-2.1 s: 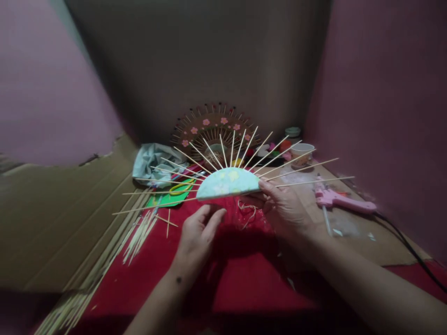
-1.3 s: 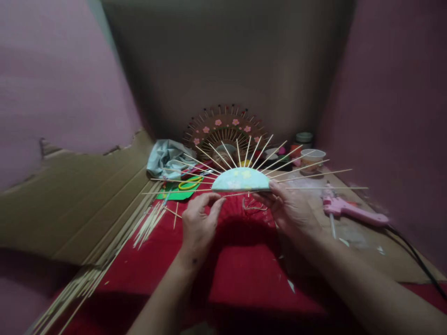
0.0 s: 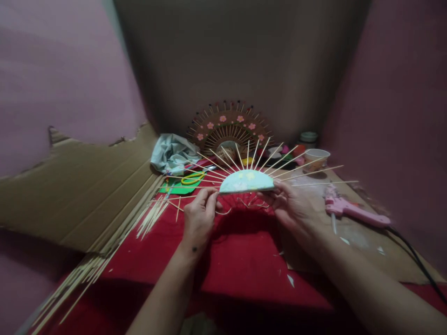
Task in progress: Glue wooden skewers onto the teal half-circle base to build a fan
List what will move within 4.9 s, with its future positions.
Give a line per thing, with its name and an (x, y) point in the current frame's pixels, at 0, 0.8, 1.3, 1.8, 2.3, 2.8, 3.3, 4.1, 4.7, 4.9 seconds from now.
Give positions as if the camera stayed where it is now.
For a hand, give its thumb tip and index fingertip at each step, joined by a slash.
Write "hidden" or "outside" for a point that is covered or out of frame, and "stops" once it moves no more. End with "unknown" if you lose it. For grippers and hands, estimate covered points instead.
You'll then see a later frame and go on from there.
teal half-circle fan base with skewers: (247, 181) (254, 188) (258, 183) (258, 181) (259, 175) stops
left hand: (218, 194)/(219, 194) (226, 203)/(229, 204) (206, 199)/(213, 195) (247, 199)/(248, 182) (246, 189)/(251, 177) (254, 188)/(253, 180) stops
right hand: (272, 180)/(271, 179) (259, 189)/(267, 181) (263, 184)/(269, 177) (263, 182)/(270, 174) (261, 183)/(269, 171) (262, 182)/(269, 173) (267, 181)/(273, 172) (274, 182)/(278, 173) (273, 181)/(275, 173) (283, 179)/(277, 175)

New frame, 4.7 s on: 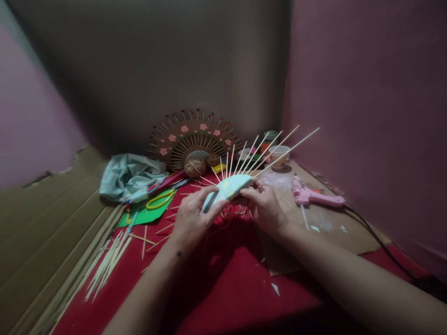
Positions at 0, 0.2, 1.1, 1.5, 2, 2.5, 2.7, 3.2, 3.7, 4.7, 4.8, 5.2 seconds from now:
teal half-circle fan base with skewers: (228, 188) (228, 188) (229, 188) (233, 190) (239, 193) (242, 189) (243, 188) (245, 188) (248, 186) stops
left hand: (225, 202)/(220, 193) (223, 201)/(219, 193) (223, 202)/(220, 191) (227, 205)/(223, 191) (182, 186)/(189, 184) (234, 221)/(241, 207) (234, 221)/(241, 204) (234, 223)/(243, 205) (224, 220)/(235, 209) (223, 210)/(221, 209) (223, 209)/(220, 208) (223, 211)/(223, 205)
right hand: (239, 190)/(241, 180) (248, 186)/(242, 182) (251, 184)/(238, 184) (233, 194)/(224, 194) (237, 189)/(235, 187) (239, 186)/(239, 189) (240, 187)/(242, 189) (241, 191)/(247, 195) (244, 189)/(243, 185) stops

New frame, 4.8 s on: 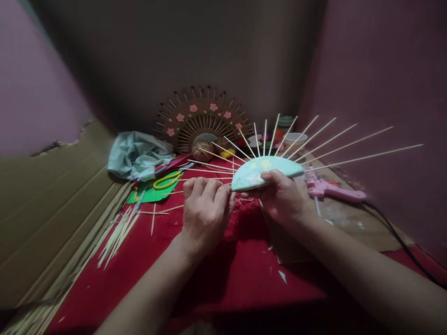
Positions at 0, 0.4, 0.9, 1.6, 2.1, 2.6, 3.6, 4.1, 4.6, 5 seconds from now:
teal half-circle fan base with skewers: (265, 172) (263, 173) (263, 175) (266, 171) (269, 164) (263, 164) (260, 165) stops
left hand: (234, 193)/(230, 192) (234, 195)/(234, 189) (239, 198)/(237, 190) (205, 187)/(215, 176) (239, 207)/(243, 212) (241, 205)/(237, 219) (248, 213)/(242, 223) (247, 217)/(250, 222) (247, 212)/(243, 217) (238, 203)/(243, 209)
right hand: (260, 175)/(258, 171) (259, 176)/(257, 173) (257, 178)/(255, 178) (262, 173)/(260, 167) (260, 170)/(266, 163) (260, 170)/(264, 160) stops

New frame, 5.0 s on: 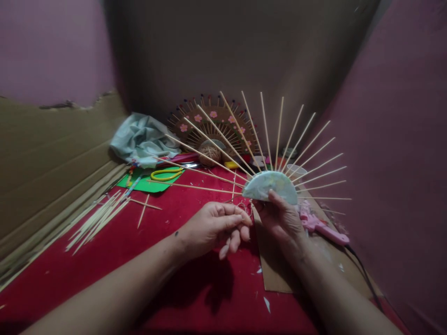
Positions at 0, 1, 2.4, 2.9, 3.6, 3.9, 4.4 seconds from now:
teal half-circle fan base with skewers: (270, 187) (231, 192) (238, 199) stops
left hand: (247, 218)/(251, 225) (234, 201)/(233, 218) (242, 215)/(241, 213) (247, 217)/(244, 226) (242, 207)/(241, 216) (243, 211)/(241, 216) (245, 216)/(240, 216)
right hand: (268, 191)/(273, 184) (228, 198)/(231, 199) (242, 213)/(246, 218) (240, 220)/(247, 227) (245, 213)/(241, 216) (242, 212)/(242, 221) (241, 216)/(243, 226)

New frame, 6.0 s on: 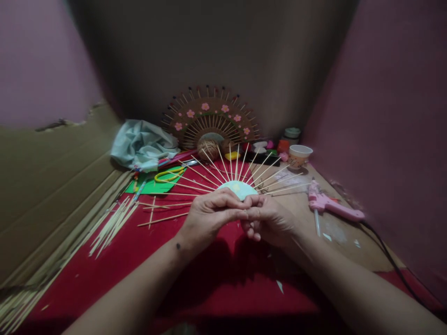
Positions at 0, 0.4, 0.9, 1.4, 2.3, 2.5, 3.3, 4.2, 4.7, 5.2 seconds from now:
teal half-circle fan base with skewers: (237, 191) (237, 191) (237, 191) (232, 190) (255, 179) (256, 181) hidden (273, 167) (307, 178) (286, 178)
left hand: (250, 214)/(251, 214) (209, 215)/(201, 250) outside (196, 203)/(199, 205) (225, 227)/(220, 197) (235, 234)/(237, 204) (232, 201)/(233, 207) (231, 184)/(233, 191) (239, 166)/(232, 158) (225, 159)/(202, 139)
right hand: (242, 215)/(246, 211) (243, 200)/(243, 198) (260, 195)/(260, 196) (259, 187)/(262, 185) (265, 173)/(263, 159) (261, 173)/(258, 160) unknown

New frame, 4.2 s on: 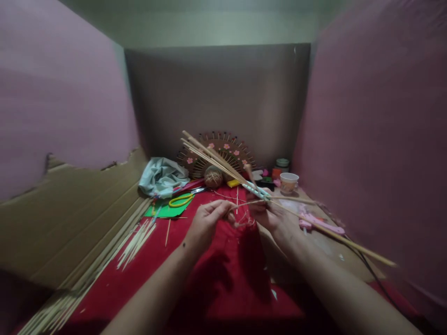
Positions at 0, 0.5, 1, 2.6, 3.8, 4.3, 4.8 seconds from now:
teal half-circle fan base with skewers: (256, 191) (262, 193) (259, 196) (234, 175) (209, 187) stops
pink hot glue gun: (318, 223) (318, 223) (318, 223) (318, 223) (310, 220) (324, 222) (270, 204)
left hand: (231, 203)/(233, 209) (236, 191)/(232, 185) (226, 187)/(211, 174) (244, 195)/(240, 195) (219, 194)/(214, 192) stops
right hand: (254, 192)/(255, 188) (250, 199)/(259, 193) (245, 202)/(248, 187) unknown

